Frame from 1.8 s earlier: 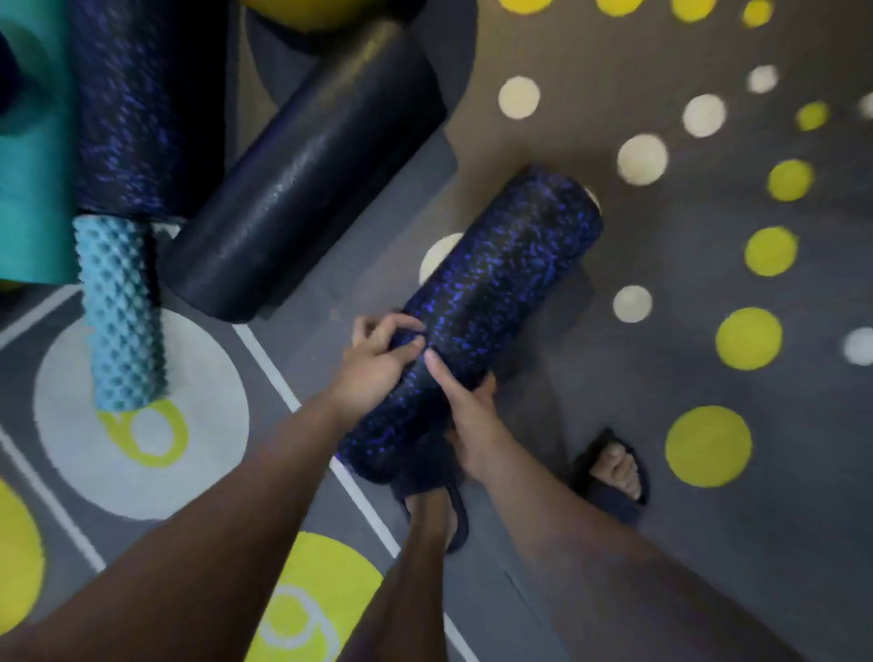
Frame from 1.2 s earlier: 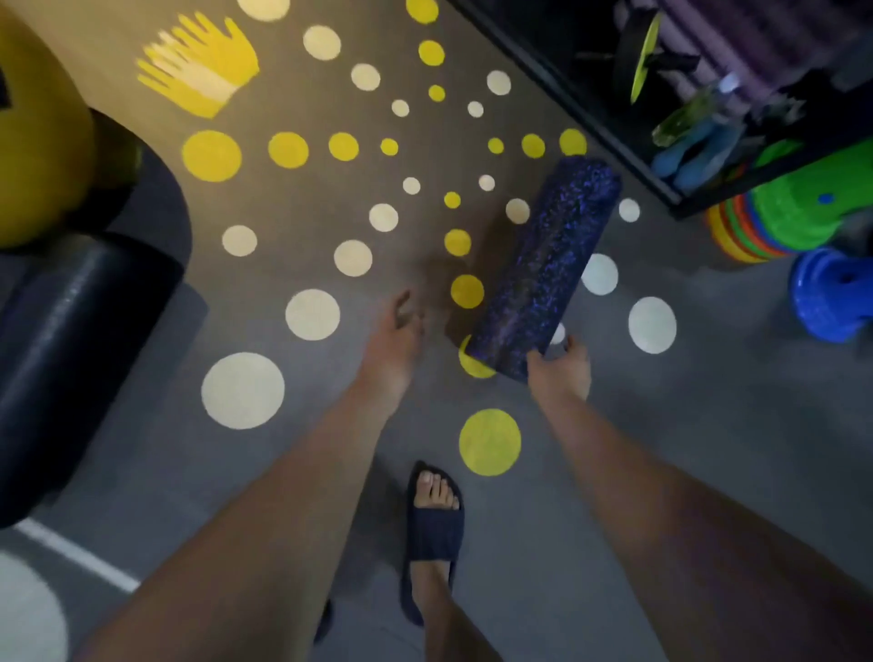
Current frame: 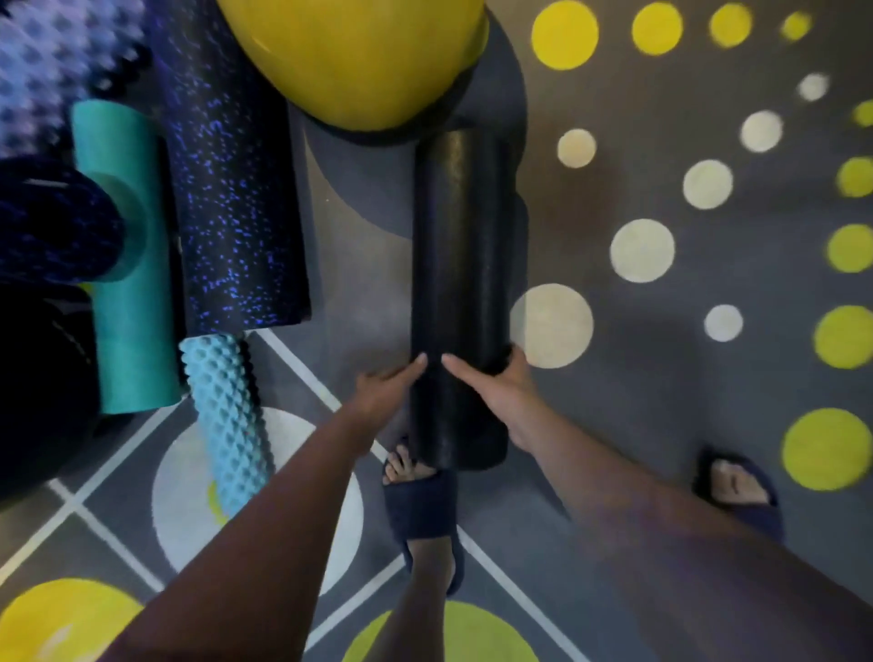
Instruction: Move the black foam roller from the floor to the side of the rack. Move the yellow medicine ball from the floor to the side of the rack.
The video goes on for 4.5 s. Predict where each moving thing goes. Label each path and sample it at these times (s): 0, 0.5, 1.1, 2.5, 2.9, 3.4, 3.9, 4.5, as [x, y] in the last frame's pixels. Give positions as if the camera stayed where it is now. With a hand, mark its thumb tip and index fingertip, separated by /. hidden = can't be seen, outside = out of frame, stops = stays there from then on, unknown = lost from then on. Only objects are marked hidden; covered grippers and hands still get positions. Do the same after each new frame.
black foam roller: [461, 298] outside outside stops
yellow medicine ball: [352, 52] [352, 52] [352, 52] [384, 44] [474, 14] outside outside outside
left hand: [434, 350]/[420, 357] [832, 346]/[796, 289] outside outside outside outside outside outside
right hand: [440, 351]/[489, 341] outside outside outside outside outside outside outside

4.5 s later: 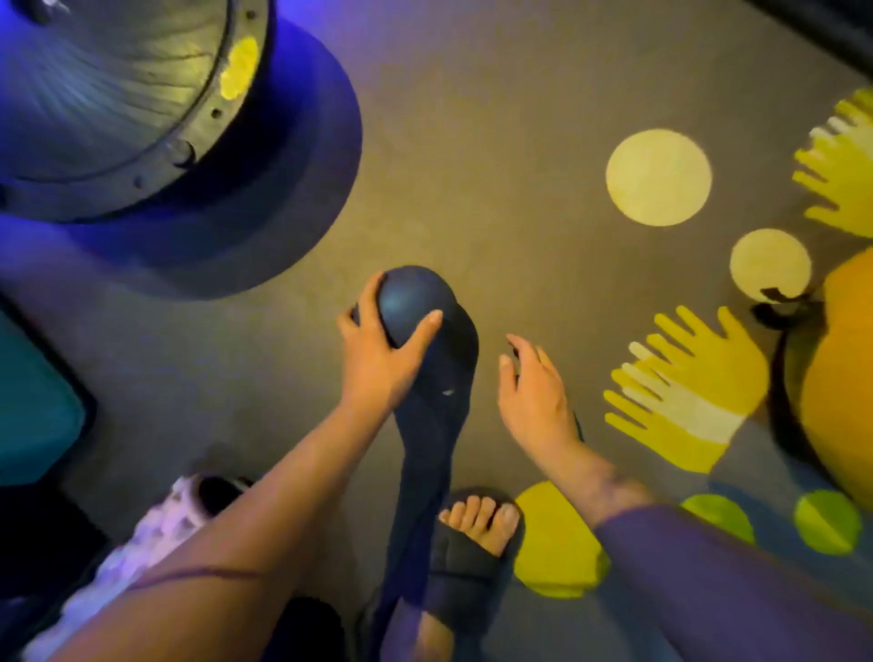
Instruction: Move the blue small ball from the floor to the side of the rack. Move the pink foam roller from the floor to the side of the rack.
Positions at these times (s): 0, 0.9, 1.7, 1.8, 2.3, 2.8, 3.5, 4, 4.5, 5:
small blue ball: [415, 306] [686, 256] [686, 256] [686, 256] [686, 256] [686, 256] hidden hidden hidden hidden
pink knobbly foam roller: [123, 566] [123, 566] [153, 563] [161, 544] [343, 298] hidden outside outside outside outside
left hand: [441, 316]/[387, 279] [351, 337]/[334, 293] [69, 555]/outside [89, 532]/[26, 494] [387, 355]/[311, 210] unknown
right hand: [509, 355]/[515, 334] [525, 282]/[549, 242] [214, 536]/[192, 457] [231, 497]/[207, 431] [449, 190]/[498, 193] unknown

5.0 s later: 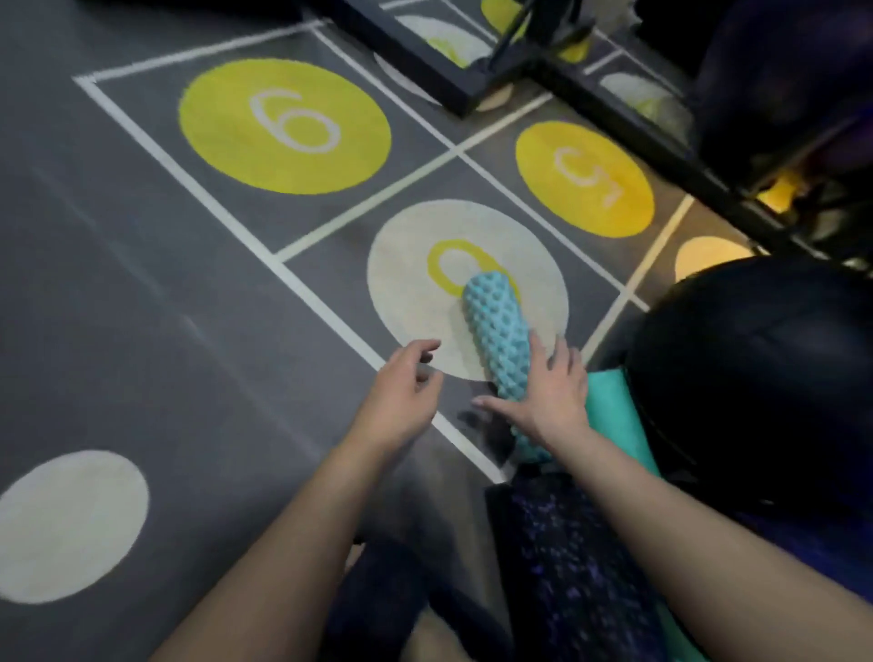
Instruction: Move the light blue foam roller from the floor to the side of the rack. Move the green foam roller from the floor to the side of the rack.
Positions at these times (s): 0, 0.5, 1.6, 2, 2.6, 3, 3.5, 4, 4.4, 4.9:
light blue textured foam roller: [502, 352] [403, 335] [247, 354] outside outside outside stops
green foam roller: [625, 430] [625, 430] [488, 435] [126, 330] outside outside outside stops
blue speckled foam roller: [573, 573] [573, 573] [573, 573] [573, 573] [573, 573] [573, 573] [573, 573] [573, 573] [599, 597] [558, 540]
left hand: [434, 372]/[439, 344] [443, 351]/[435, 354] [289, 363]/[262, 368] outside outside outside outside [313, 411]/[293, 358] [504, 584]/[538, 464] [467, 401]/[431, 400]
right hand: [473, 398]/[540, 335] [429, 380]/[441, 358] [439, 435]/[460, 358] [39, 360]/[54, 264] outside outside outside [337, 352]/[356, 329] [511, 407]/[524, 422] [477, 399]/[506, 410]

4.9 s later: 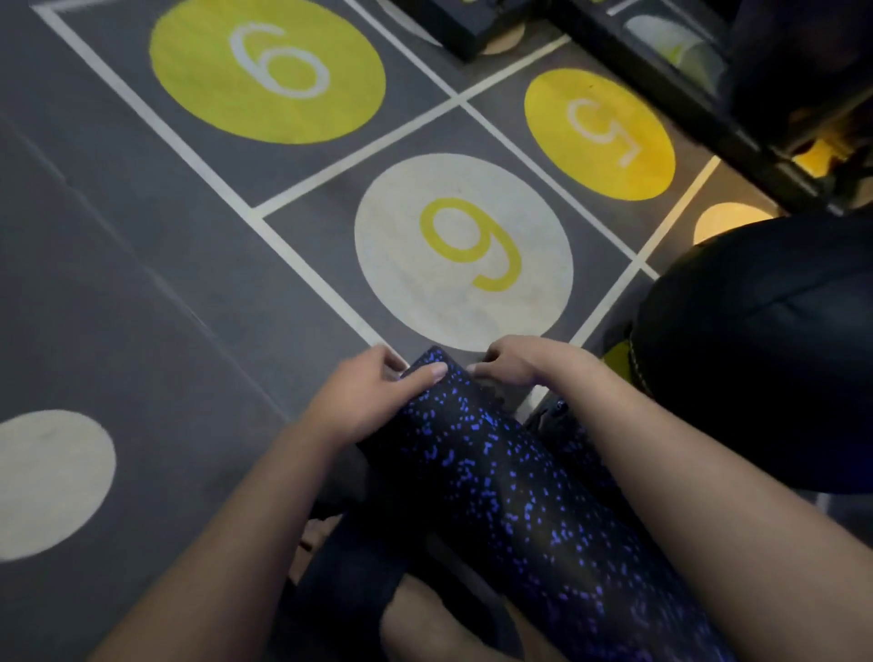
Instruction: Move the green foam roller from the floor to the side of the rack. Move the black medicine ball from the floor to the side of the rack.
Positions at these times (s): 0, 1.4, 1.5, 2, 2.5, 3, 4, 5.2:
blue speckled foam roller: [539, 519] outside hidden hidden hidden hidden hidden hidden
blue speckled foam roller: [675, 418] [675, 418] [675, 418] [675, 418] [675, 418] [675, 418] [368, 323] hidden
left hand: [445, 369]/[408, 368] outside outside unknown
right hand: [463, 368]/[495, 381] outside/[25, 350] outside unknown

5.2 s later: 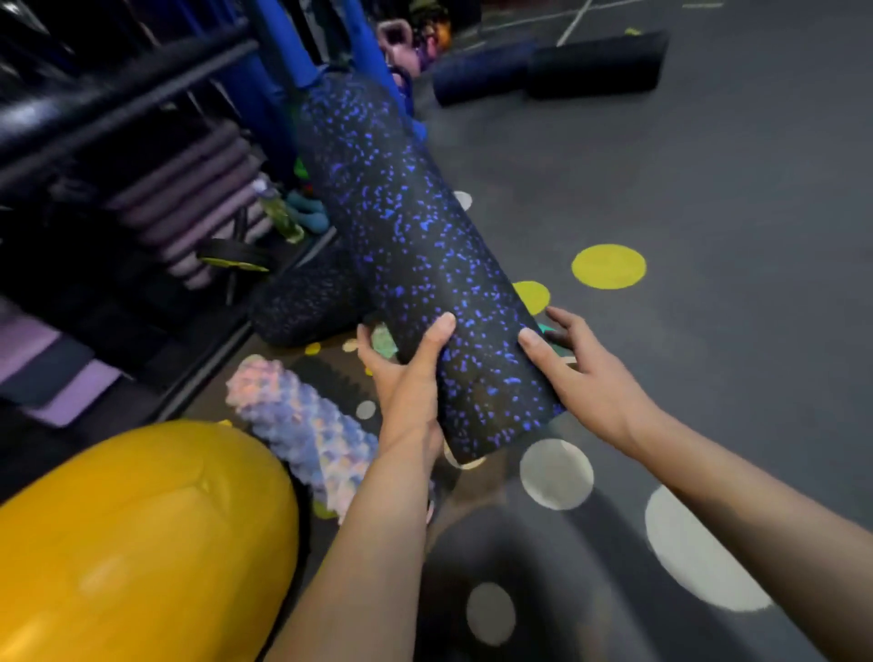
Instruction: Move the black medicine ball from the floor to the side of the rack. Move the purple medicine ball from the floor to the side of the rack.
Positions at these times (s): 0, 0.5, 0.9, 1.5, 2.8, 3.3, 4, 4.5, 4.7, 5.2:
blue speckled foam roller: [426, 266] [310, 354] hidden hidden [328, 358] stops
left hand: [458, 319]/[373, 319] [447, 379]/[400, 372] outside unknown
right hand: [525, 336]/[540, 301] [566, 404]/[580, 376] unknown

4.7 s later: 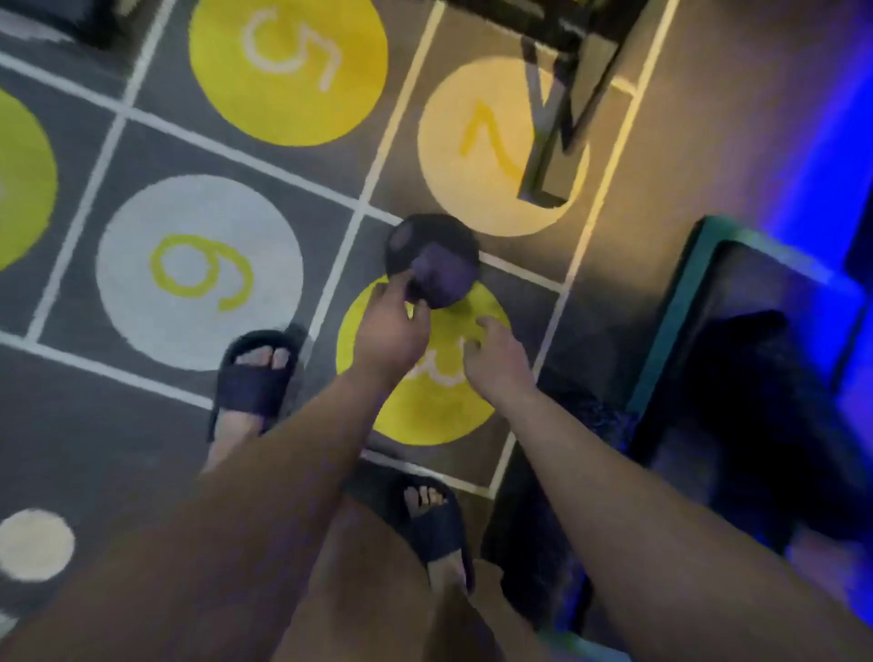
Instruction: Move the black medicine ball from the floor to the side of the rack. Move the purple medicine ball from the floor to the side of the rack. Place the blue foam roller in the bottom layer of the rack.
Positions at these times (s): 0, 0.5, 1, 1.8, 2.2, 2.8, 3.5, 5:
purple medicine ball: [432, 259] [439, 283] [448, 476] outside outside outside outside hidden
blue speckled foam roller: [552, 519] [552, 519] [552, 519] [552, 519] [579, 541] outside hidden hidden
left hand: [422, 307]/[415, 278] [448, 315]/[445, 260] [447, 486]/[461, 432] [507, 597]/[582, 607] [537, 547]/[594, 566] outside outside unknown
right hand: [474, 341]/[479, 323] [471, 347]/[477, 347] [440, 496]/[441, 506] outside [497, 569]/[479, 569] outside outside unknown

